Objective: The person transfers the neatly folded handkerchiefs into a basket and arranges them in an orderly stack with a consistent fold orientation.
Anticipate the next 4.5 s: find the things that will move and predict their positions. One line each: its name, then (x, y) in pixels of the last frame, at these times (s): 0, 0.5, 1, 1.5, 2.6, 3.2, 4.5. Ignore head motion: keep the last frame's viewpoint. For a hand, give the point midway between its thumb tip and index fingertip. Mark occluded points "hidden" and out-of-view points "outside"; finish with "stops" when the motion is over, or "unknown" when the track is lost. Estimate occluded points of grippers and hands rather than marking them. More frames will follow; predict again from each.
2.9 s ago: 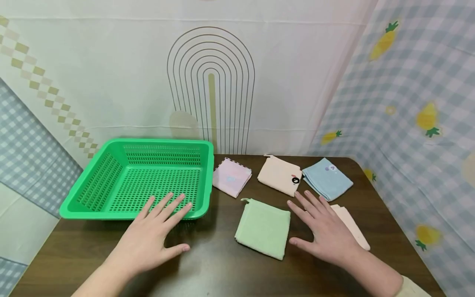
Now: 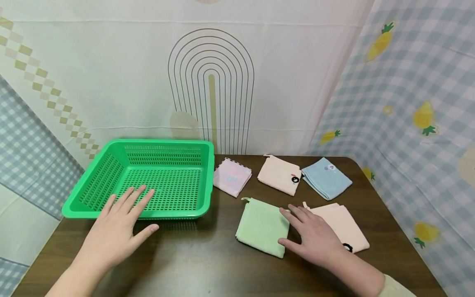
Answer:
left hand: (158, 208) (150, 203) (147, 201) (139, 198) (125, 195) (122, 193) (122, 192)

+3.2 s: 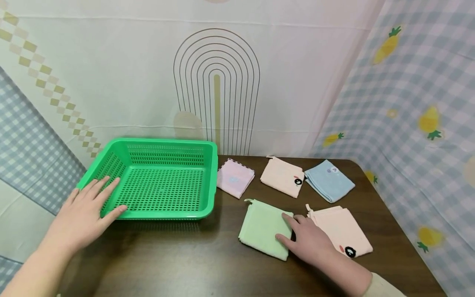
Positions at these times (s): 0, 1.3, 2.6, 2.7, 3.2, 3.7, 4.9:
light green folded handkerchief: (266, 229) (266, 229) (266, 229) (266, 229) (266, 228) (266, 228) (268, 219)
right hand: (281, 224) (279, 226) (274, 225) (274, 225) (275, 226) (275, 223) (278, 213)

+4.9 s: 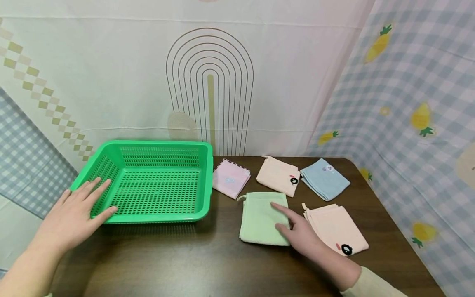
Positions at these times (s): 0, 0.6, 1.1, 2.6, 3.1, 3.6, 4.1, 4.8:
light green folded handkerchief: (265, 219) (264, 217) (264, 214) (259, 204) (256, 202) (253, 199) (251, 193) (250, 186)
right hand: (275, 213) (274, 212) (274, 209) (270, 199) (268, 196) (266, 193) (264, 189) (264, 181)

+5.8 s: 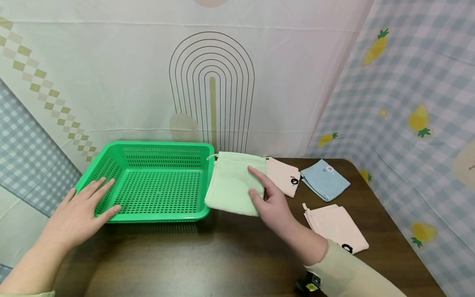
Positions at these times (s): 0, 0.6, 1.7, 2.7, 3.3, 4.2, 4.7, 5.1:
light green folded handkerchief: (236, 183) (227, 183) (217, 180) (208, 176) (202, 176) (191, 179) (186, 179) (184, 178)
right hand: (250, 179) (240, 176) (230, 174) (220, 170) (214, 170) (202, 171) (197, 170) (194, 169)

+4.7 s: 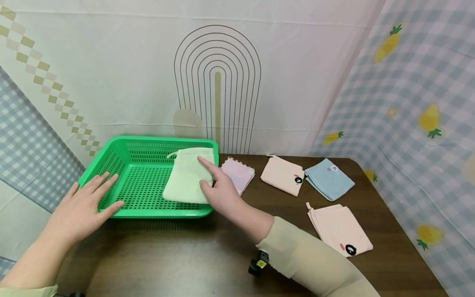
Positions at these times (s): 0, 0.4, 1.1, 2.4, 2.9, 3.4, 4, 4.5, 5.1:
light green folded handkerchief: (190, 176) (188, 175) (187, 173) (176, 174) (171, 177) (171, 179) (170, 181) (172, 181) (172, 185)
right hand: (201, 167) (199, 166) (195, 164) (183, 165) (177, 168) (177, 170) stops

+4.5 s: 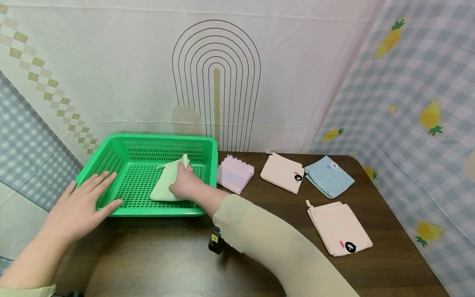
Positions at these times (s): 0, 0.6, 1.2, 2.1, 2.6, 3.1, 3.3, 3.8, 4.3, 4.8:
right hand: (178, 173) (179, 170) (181, 167) (176, 163) (170, 168) (175, 175) (177, 179) (186, 185) (197, 191) (208, 195)

